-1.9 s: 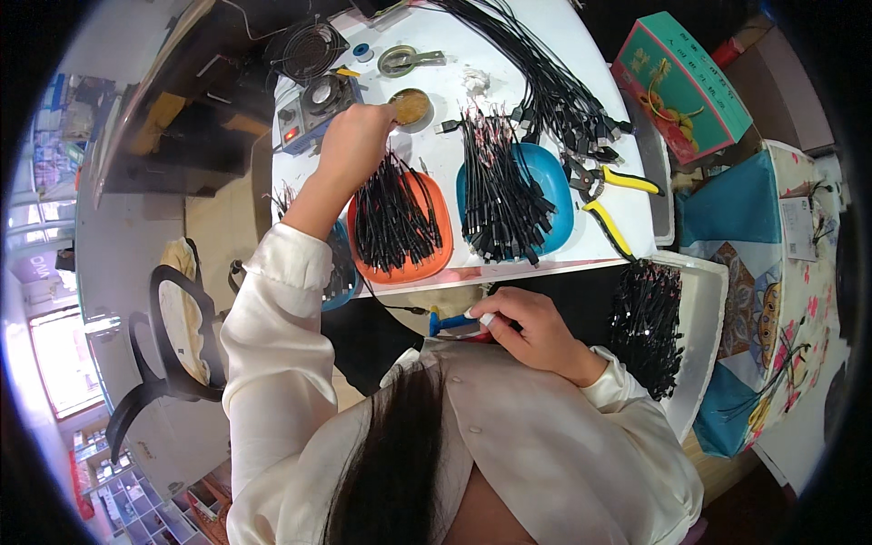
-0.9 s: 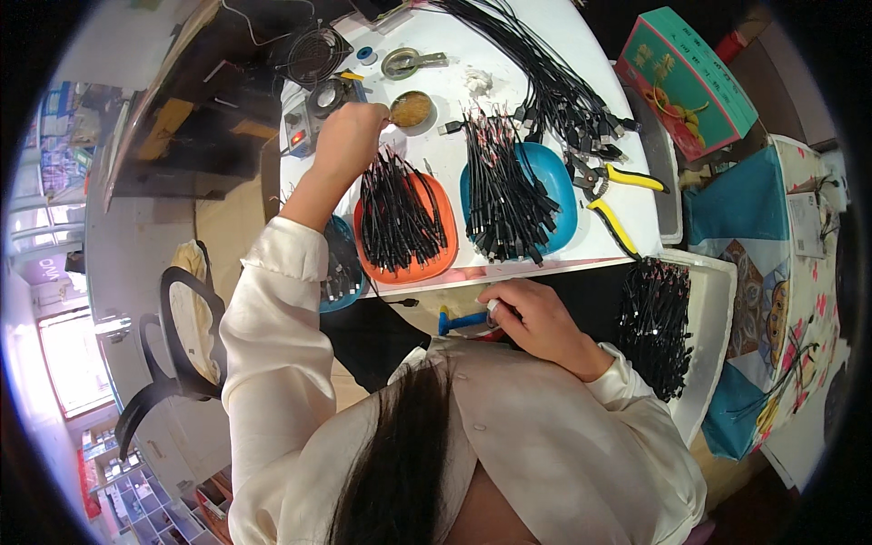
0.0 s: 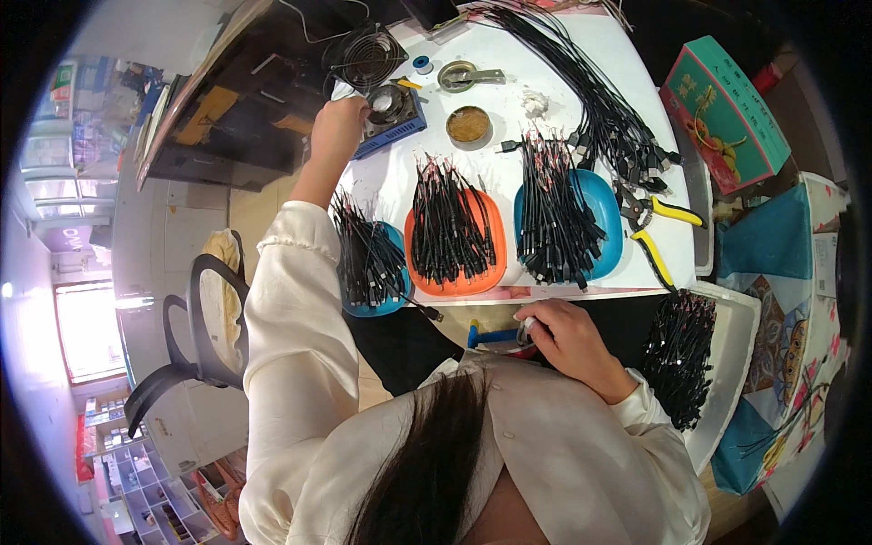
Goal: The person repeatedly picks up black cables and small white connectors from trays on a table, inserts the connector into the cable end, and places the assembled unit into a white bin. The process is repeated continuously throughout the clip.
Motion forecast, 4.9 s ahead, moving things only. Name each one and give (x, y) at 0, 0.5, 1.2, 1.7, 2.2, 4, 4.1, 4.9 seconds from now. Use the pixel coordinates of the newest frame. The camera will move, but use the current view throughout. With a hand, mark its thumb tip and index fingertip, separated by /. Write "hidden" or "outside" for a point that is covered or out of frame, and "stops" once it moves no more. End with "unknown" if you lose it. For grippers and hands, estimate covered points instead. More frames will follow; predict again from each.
black multi-lead USB cable assembly: (405, 297) (404, 294) (584, 438) (729, 375) hidden hidden hidden hidden
short black cable bunch: hidden hidden hidden hidden hidden (450, 315) (450, 316) (470, 342)
left hand: (367, 111)/(364, 111) (367, 109)/(366, 106) (572, 447)/(591, 415) (522, 361)/(532, 346) (382, 280)/(380, 272) (413, 290)/(435, 287) (417, 293)/(439, 290) (462, 335)/(477, 338)
right hand: (533, 324)/(526, 316) (534, 325)/(527, 316) (515, 392)/(522, 350) (709, 396)/(702, 404) (660, 338)/(658, 346) (472, 342)/(481, 342) (472, 345)/(482, 344) (487, 333)/(486, 318)

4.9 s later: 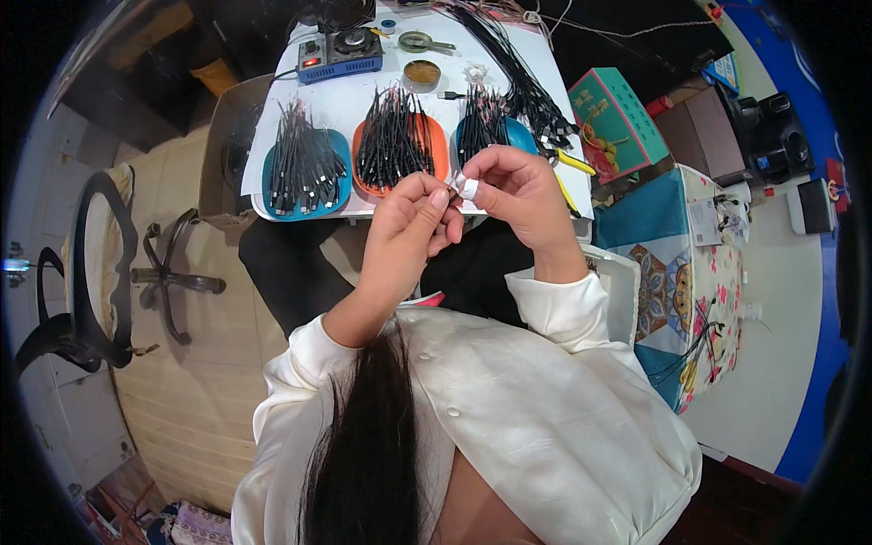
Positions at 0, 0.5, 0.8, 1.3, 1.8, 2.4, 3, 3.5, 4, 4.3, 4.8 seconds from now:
short black cable bunch: (447, 202) (445, 212) (437, 255) (443, 256) (443, 261) (432, 219) (426, 235) (441, 246) (438, 248) (445, 242) (451, 247)
short black connector cable: hidden hidden hidden hidden hidden hidden (493, 157) (457, 216) (453, 240) stops
left hand: (443, 191)/(454, 199) (447, 202)/(456, 207) (442, 202)/(452, 211) (443, 207)/(456, 218) (452, 216)/(466, 216) (436, 200)/(445, 195) (434, 194)/(444, 187) (435, 192)/(445, 181) (436, 236)/(445, 218) (443, 243)/(449, 225) (450, 242)/(463, 240)
right hand: (469, 187)/(465, 177) (467, 190)/(464, 187) (470, 196)/(464, 186) (470, 203)/(466, 196) (478, 200)/(471, 200) (506, 150)/(509, 140) (496, 141)/(503, 142) (470, 213)/(474, 205) (467, 244)/(468, 233) (462, 234)/(459, 223) (466, 230)/(457, 218)

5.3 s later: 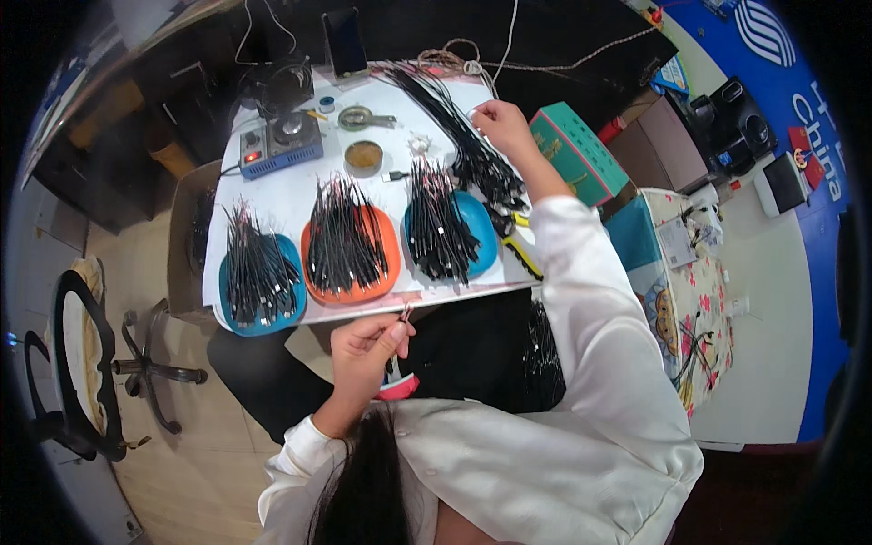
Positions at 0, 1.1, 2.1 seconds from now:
short black cable bunch: (398, 334) (352, 317) (363, 349)
short black connector cable: (398, 334) (352, 317) (363, 349)
long black USB cable: (477, 125) (465, 290) (393, 349)
left hand: (401, 328)/(411, 329) (330, 276)/(352, 276) (365, 344)/(376, 332)
right hand: (463, 119)/(466, 120) (475, 235)/(480, 235) (423, 317)/(426, 308)

